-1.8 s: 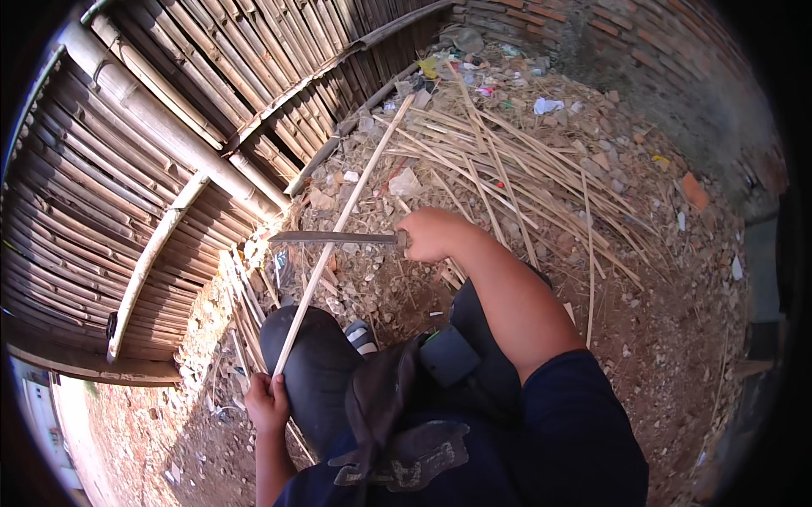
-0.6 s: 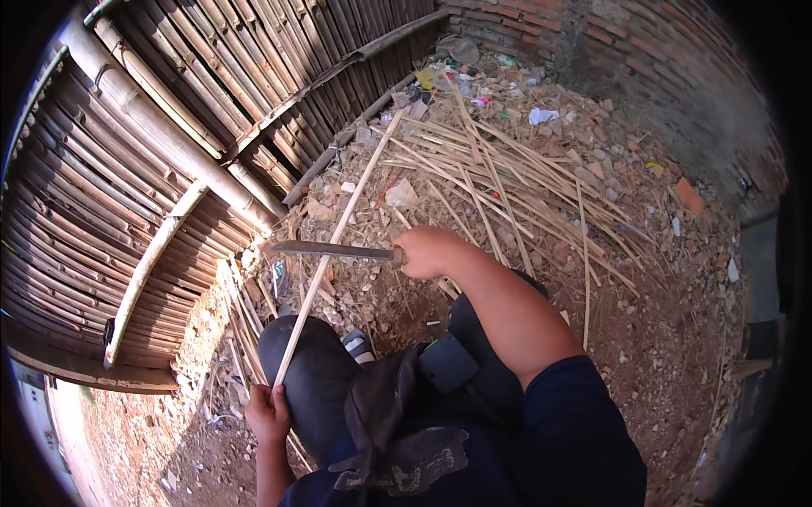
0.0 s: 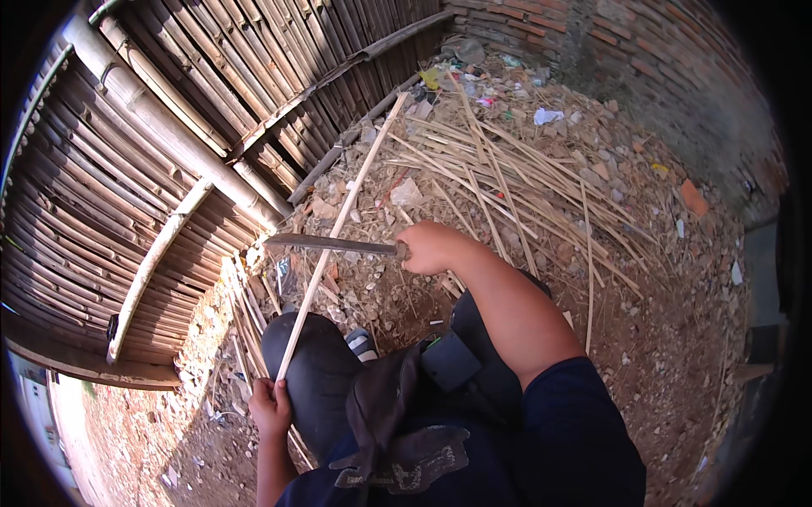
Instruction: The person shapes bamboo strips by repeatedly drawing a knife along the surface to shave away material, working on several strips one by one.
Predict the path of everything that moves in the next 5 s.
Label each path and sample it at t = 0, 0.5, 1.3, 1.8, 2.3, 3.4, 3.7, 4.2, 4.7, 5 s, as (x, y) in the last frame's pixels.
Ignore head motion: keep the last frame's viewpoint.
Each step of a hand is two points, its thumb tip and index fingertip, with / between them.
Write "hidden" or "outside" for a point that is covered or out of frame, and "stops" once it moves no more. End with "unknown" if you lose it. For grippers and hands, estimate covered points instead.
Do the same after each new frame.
long machete knife: (340, 243) (340, 244) (341, 246) (342, 245) (343, 246) (340, 252) (348, 247) (352, 220) (334, 247) (345, 246)
right hand: (413, 261)/(405, 253) (411, 264)/(403, 255) (405, 272)/(400, 250) (406, 275)/(401, 254) (405, 275)/(401, 256) (400, 268)/(401, 250) (411, 264)/(411, 248) (410, 250)/(408, 231) (402, 266)/(397, 253) (410, 260)/(399, 245)

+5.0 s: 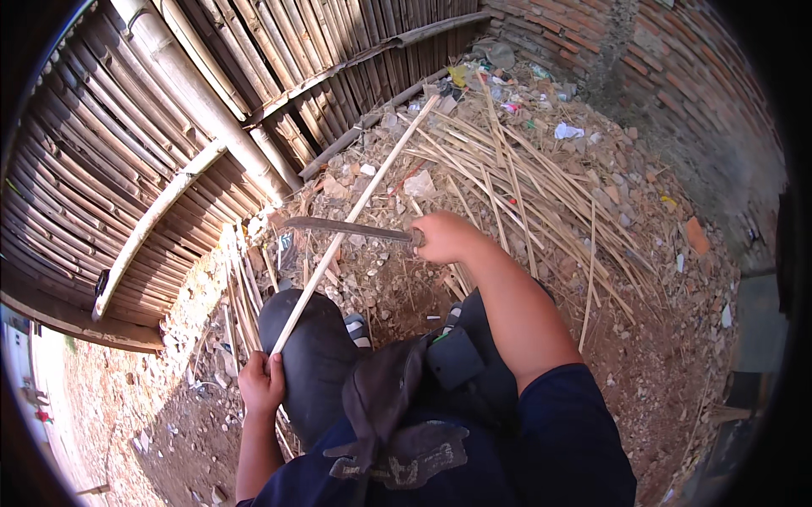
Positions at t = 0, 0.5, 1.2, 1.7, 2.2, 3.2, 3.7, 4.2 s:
long machete knife: (358, 229) (353, 251) (358, 231) (350, 227) (352, 227) (381, 198) (388, 193) (380, 215)
long thin bamboo strip: (348, 224) (357, 233) (353, 229) (351, 222) (351, 221) (351, 228) (359, 226) (369, 234)
right hand: (422, 252)/(412, 236) (422, 262)/(412, 247) (422, 253)/(418, 242) (415, 255)/(415, 244) (413, 257)/(412, 245) (437, 238)/(429, 221) (440, 231)/(436, 217) (437, 248)/(439, 230)

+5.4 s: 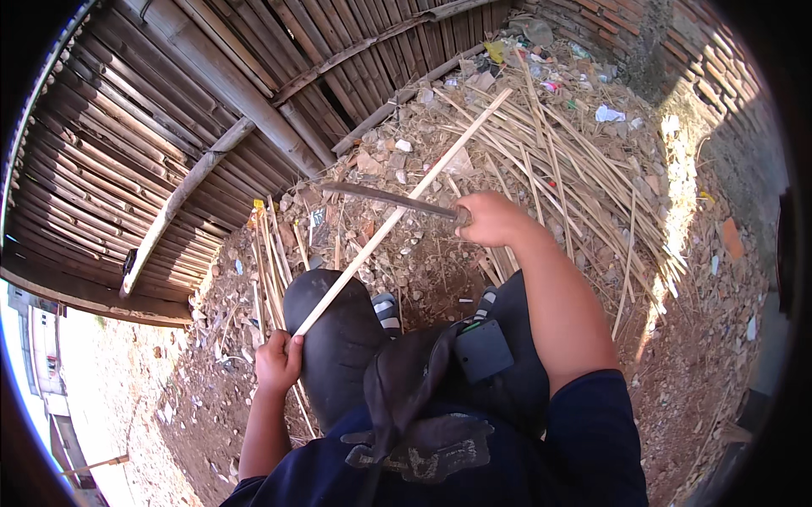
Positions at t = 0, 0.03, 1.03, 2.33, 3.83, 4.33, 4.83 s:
long machete knife: (400, 200) (412, 183) (385, 228) (388, 214) (434, 157) (408, 187) (395, 215)
long thin bamboo strip: (398, 213) (399, 214) (404, 226) (397, 228) (400, 228) (388, 226) (369, 221)
left hand: (299, 337)/(289, 347) (299, 336)/(289, 347) (299, 340)/(287, 354) (300, 349)/(289, 363) (301, 346)/(291, 362) (298, 353)/(287, 365) (296, 355)/(289, 363)
right hand: (464, 233)/(457, 218) (468, 225)/(462, 209) (453, 245)/(451, 230) (454, 240)/(451, 219) (467, 213)/(474, 195) (463, 224)/(465, 205) (455, 243)/(456, 223)

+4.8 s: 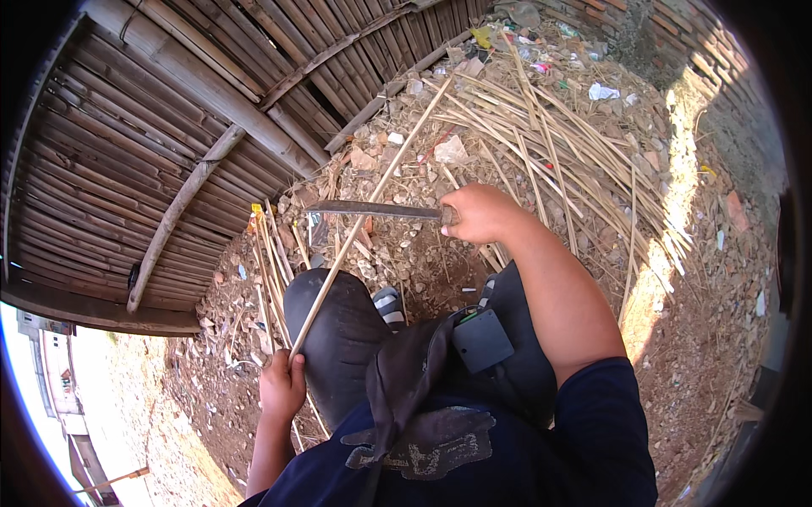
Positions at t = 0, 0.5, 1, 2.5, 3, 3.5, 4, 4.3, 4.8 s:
long machete knife: (387, 209) (387, 201) (377, 216) (404, 165) (405, 172) (414, 173) (425, 156) (383, 212) (388, 191)
long thin bamboo strip: (363, 217) (392, 226) (391, 228) (395, 220) (387, 219) (388, 220) (383, 224) (390, 219) (382, 227)
right hand: (449, 233)/(449, 213) (446, 231)/(444, 209) (445, 231)/(445, 208) (457, 220)/(457, 199) (457, 220)/(457, 196) (464, 221)/(463, 205) (470, 204)/(471, 186) (452, 229)/(450, 207) (452, 221)/(455, 200)

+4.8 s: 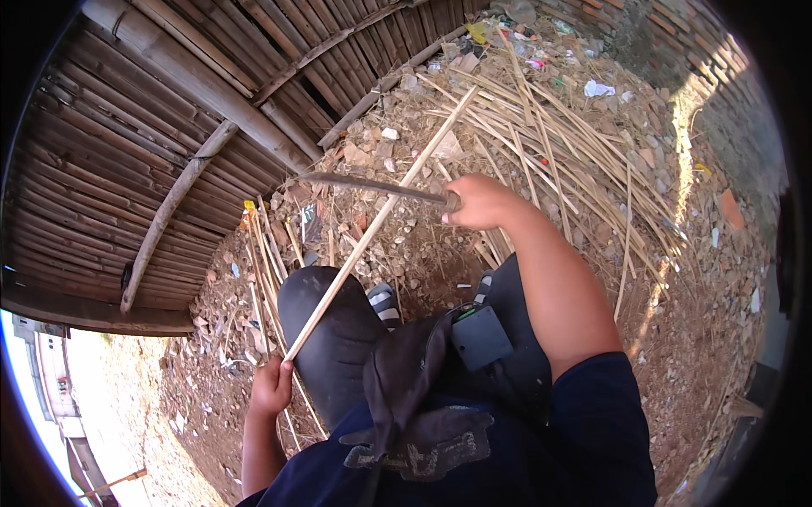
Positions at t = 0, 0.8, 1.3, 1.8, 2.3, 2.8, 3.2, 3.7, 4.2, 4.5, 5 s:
long machete knife: (383, 186) (393, 171) (430, 149) (400, 169) (384, 204) (389, 180) (376, 215) (376, 206) (389, 176) (365, 225) (375, 219)
long thin bamboo strip: (377, 223) (378, 228) (400, 230) (394, 224) (384, 203) (365, 202) (369, 203) (371, 205) (375, 205) (374, 215) (381, 213)
left hand: (288, 361)/(281, 377) (286, 365)/(280, 381) (295, 362)/(285, 379) (297, 359)/(291, 367) (299, 352)/(293, 364) stops
right hand: (448, 217)/(452, 196) (456, 207)/(458, 189) (481, 194)/(482, 173) (459, 212)/(464, 188) (453, 227)/(449, 200) (452, 216)/(448, 194) (455, 229)/(444, 211) (446, 227)/(441, 211) (446, 220)/(447, 193) (436, 232)/(435, 215) (443, 236)/(442, 216)

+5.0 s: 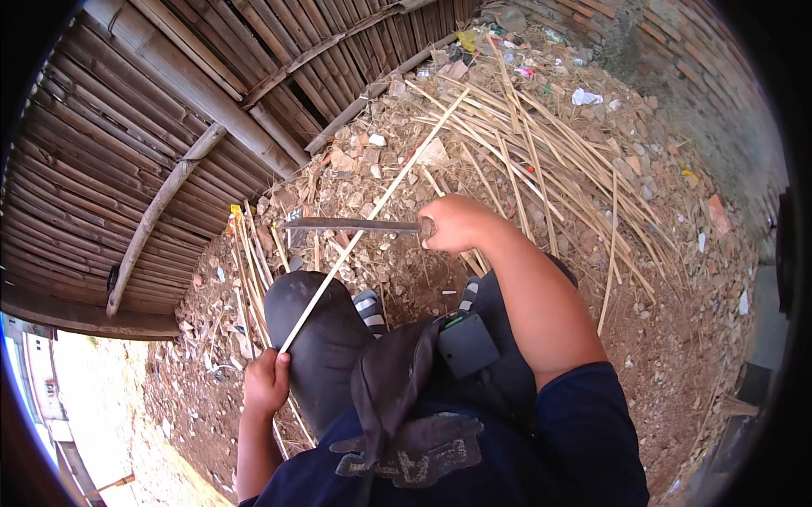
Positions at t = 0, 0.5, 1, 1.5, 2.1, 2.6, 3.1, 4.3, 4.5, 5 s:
long machete knife: (363, 224) (380, 190) (399, 161) (378, 177) (361, 195) (372, 203) (353, 214) (368, 192) (345, 230) (360, 225)
long thin bamboo strip: (369, 219) (370, 223) (371, 227) (367, 214) (351, 200) (350, 213) (342, 212) (351, 213) (344, 216) (362, 230)
right hand: (431, 243)/(429, 223) (439, 231)/(436, 214) (446, 213)/(446, 199) (433, 225)/(435, 203) (419, 229)/(425, 202) (431, 226)/(431, 202) (425, 235)/(425, 213) (432, 222)/(430, 204) (427, 237)/(420, 224) (438, 236)/(432, 223)

